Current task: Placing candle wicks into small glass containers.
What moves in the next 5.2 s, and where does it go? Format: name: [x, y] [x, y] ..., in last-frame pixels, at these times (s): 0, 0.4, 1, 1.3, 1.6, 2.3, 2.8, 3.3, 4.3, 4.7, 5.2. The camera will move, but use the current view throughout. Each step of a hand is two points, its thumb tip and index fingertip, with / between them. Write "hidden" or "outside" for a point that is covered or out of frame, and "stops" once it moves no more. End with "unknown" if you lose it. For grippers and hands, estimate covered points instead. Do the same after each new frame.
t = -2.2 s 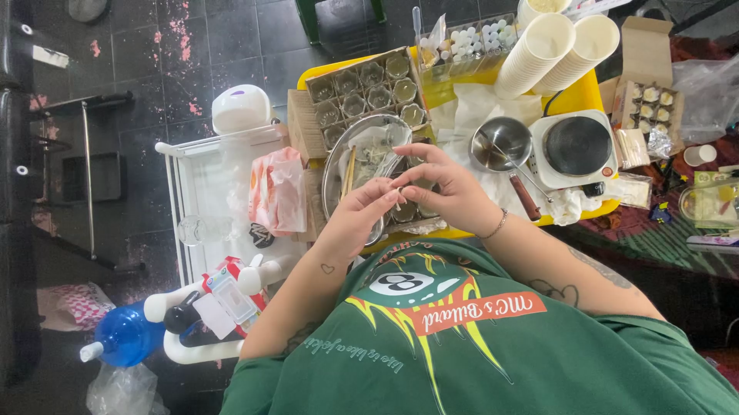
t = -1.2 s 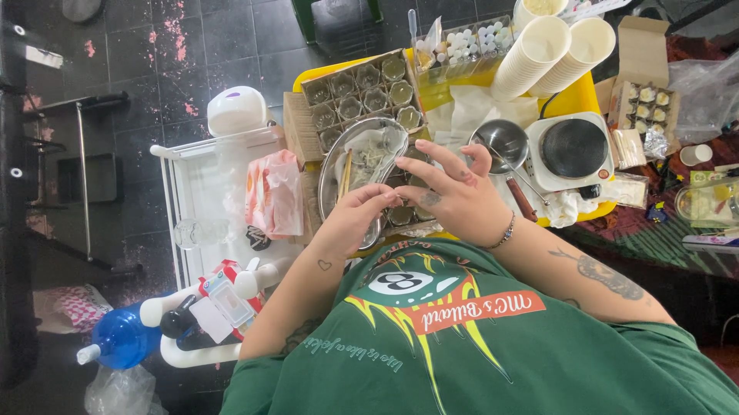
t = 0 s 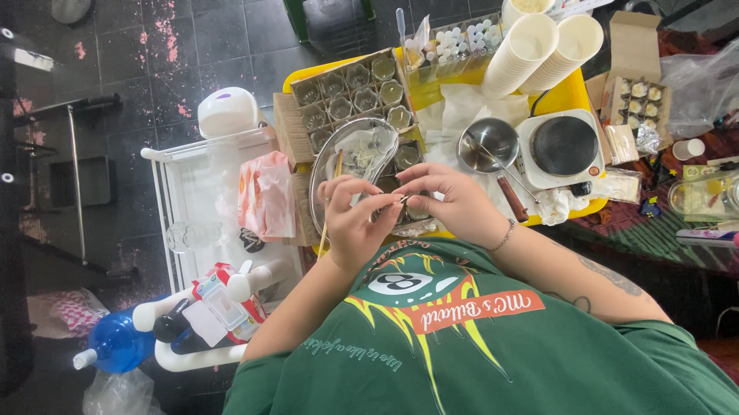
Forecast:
kidney-shaped metal tray: [349, 171] [349, 171] [349, 171] [349, 171] [349, 171] [349, 171] [349, 171] [349, 171] [349, 171] [326, 176] [329, 177]
short white candle wick: [403, 199] [402, 196] [408, 179] hidden hidden hidden hidden hidden hidden hidden hidden
left hand: [398, 204]/[393, 200] [396, 195]/[395, 189] [405, 184]/[402, 179] [408, 179]/[407, 177] [403, 181]/[404, 180] [402, 185]/[403, 182] [400, 185]/[402, 183] [399, 185]/[404, 176] [328, 198]/[325, 190] [337, 202]/[330, 193] [337, 201]/[330, 191]
right hand: [410, 204]/[400, 194] [410, 221]/[401, 210] [442, 201]/[426, 192] [462, 190]/[444, 188] [466, 186]/[446, 188] [462, 189]/[444, 192] [461, 188]/[442, 192] [461, 188]/[441, 192] [364, 159]/[361, 154] [358, 155]/[354, 154] [358, 154]/[355, 155]

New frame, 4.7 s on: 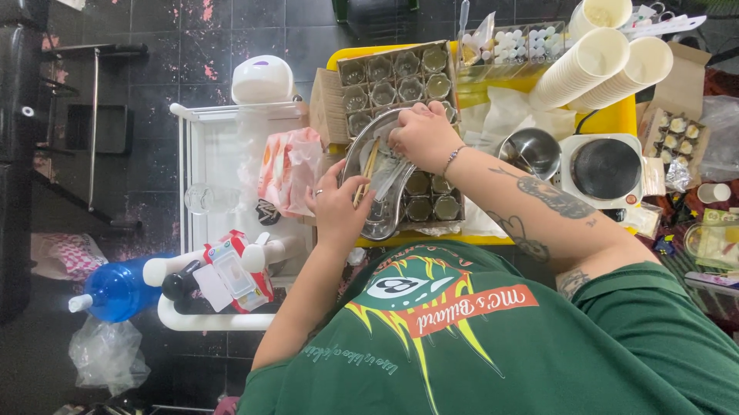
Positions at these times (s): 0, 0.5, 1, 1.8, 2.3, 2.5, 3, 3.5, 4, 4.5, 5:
kidney-shaped metal tray: [380, 168] [380, 170] [380, 171] [381, 169] [381, 168] [384, 171] [399, 163] stops
short white candle wick: hidden hidden hidden hidden hidden [385, 125] [415, 166] [425, 172] [445, 184] [442, 194] [444, 202]
left hand: [373, 195]/[367, 185] [373, 194]/[368, 182] [373, 192]/[368, 183] [374, 180]/[371, 172] [373, 181]/[370, 173] [373, 178]/[367, 164] [415, 179]/[412, 165] [417, 170]/[415, 160] [435, 192]/[438, 180] [434, 201]/[438, 194] [434, 212]/[438, 201]
right hand: [400, 151]/[395, 149] [399, 150]/[397, 151] [401, 144]/[396, 146] [393, 149]/[398, 140] [389, 142]/[395, 136] [391, 130]/[393, 125] [418, 172]/[414, 177] [436, 203]/[449, 158] [453, 191]/[459, 175] [453, 201]/[455, 188] [456, 205]/[458, 195]

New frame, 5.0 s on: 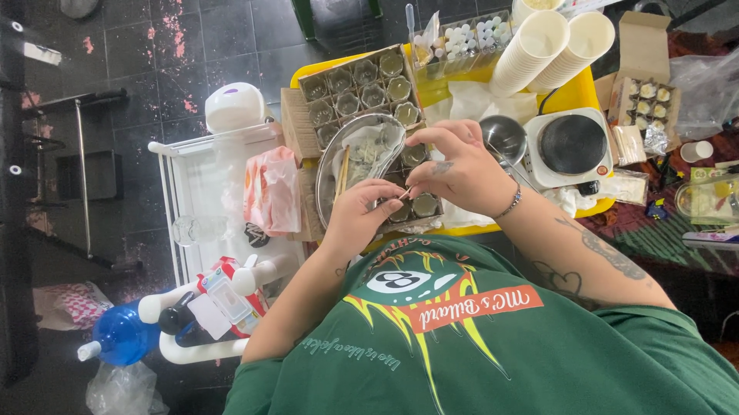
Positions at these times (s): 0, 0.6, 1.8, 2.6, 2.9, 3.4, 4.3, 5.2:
short white candle wick: [405, 194] [431, 207] [427, 204] stops
left hand: [399, 205]/[402, 194] [372, 178]/[370, 158] [365, 180]/[361, 163] [363, 182]/[359, 164] [364, 182]/[358, 164] [363, 182]/[359, 164] [336, 193]/[330, 181] [354, 200]/[334, 170]
right hand: [415, 195]/[414, 186] [436, 212]/[442, 207] [428, 210]/[432, 208] [440, 201]/[434, 203] [440, 201]/[435, 202] [441, 204]/[433, 205] [385, 133]/[377, 140] [397, 141]/[382, 150]

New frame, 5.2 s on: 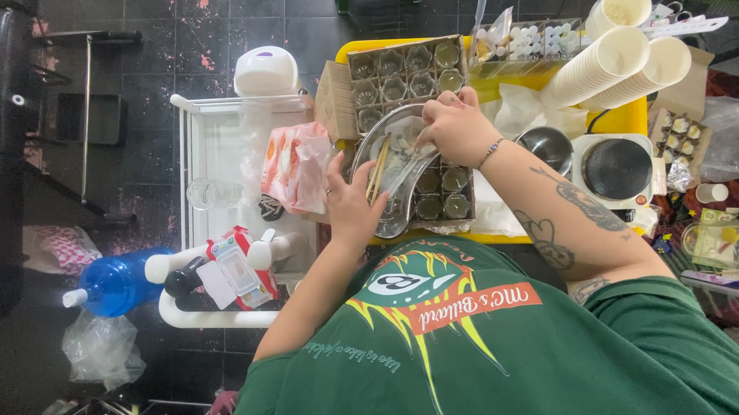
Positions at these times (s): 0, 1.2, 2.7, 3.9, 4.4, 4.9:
left hand: [385, 196]/[371, 163] [368, 186]/[368, 165] [370, 188]/[371, 164] [395, 163]/[394, 160] [397, 176]/[392, 168] [402, 168]/[397, 144]
right hand: [437, 143]/[420, 150] [399, 153]/[402, 148] [404, 157]/[406, 149] [407, 171]/[411, 160] [411, 159]/[412, 152] [422, 166]/[425, 164]

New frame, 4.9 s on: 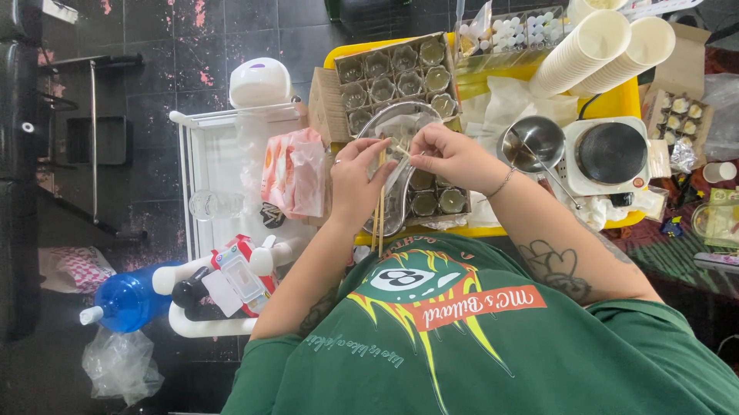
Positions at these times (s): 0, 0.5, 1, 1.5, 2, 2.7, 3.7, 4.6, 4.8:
kidney-shaped metal tray: [391, 160] [391, 160] [391, 160] [391, 160] [391, 160] [391, 160] [391, 160] [376, 161] [372, 159]
short white candle wick: [401, 151] [408, 176] [407, 181] [426, 194] [439, 190] [453, 208] [430, 196] [355, 167] [357, 155]
left hand: [395, 164]/[388, 141] [405, 177]/[401, 168] [405, 177]/[402, 167] [420, 192]/[419, 184] [434, 185]/[429, 181] [451, 202]/[449, 196] [422, 191]/[414, 185] [346, 161]/[346, 163] [347, 148]/[344, 151]
right hand: [414, 161]/[417, 159] [414, 181]/[410, 180] [412, 188]/[404, 187] [427, 212]/[433, 201] [449, 196]/[433, 182] [459, 225]/[455, 215] [450, 216]/[441, 195] [409, 121]/[409, 120] [408, 118]/[406, 118]

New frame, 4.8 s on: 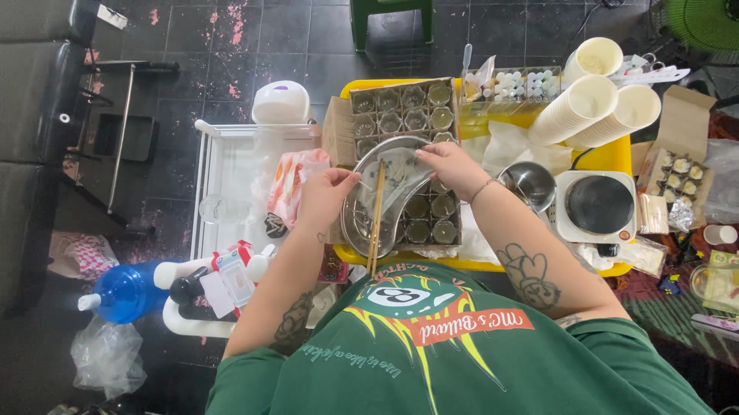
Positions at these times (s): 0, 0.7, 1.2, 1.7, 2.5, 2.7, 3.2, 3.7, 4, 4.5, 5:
kidney-shaped metal tray: [380, 189] [359, 134] [363, 124] [371, 120] stops
short white candle wick: [366, 183] hidden hidden hidden [426, 189] [431, 200] [445, 221] [454, 224] [456, 225] hidden hidden
left hand: [357, 176]/[354, 178] [349, 103]/[342, 105] [355, 94]/[350, 95] [352, 87]/[350, 89] [418, 184]/[413, 178] [422, 199]/[415, 191] [434, 218]/[431, 210] [439, 226]/[435, 210] [443, 227]/[441, 218] [409, 180]/[407, 185] [405, 182]/[403, 183]
right hand: [419, 154]/[418, 152] [406, 115]/[402, 122] [405, 120]/[422, 109] [423, 138]/[436, 120] [428, 207]/[436, 180] [434, 214]/[436, 195] [449, 236]/[448, 219] [463, 241]/[463, 226] [462, 241]/[462, 214] [493, 239]/[495, 208] [496, 237]/[496, 211]

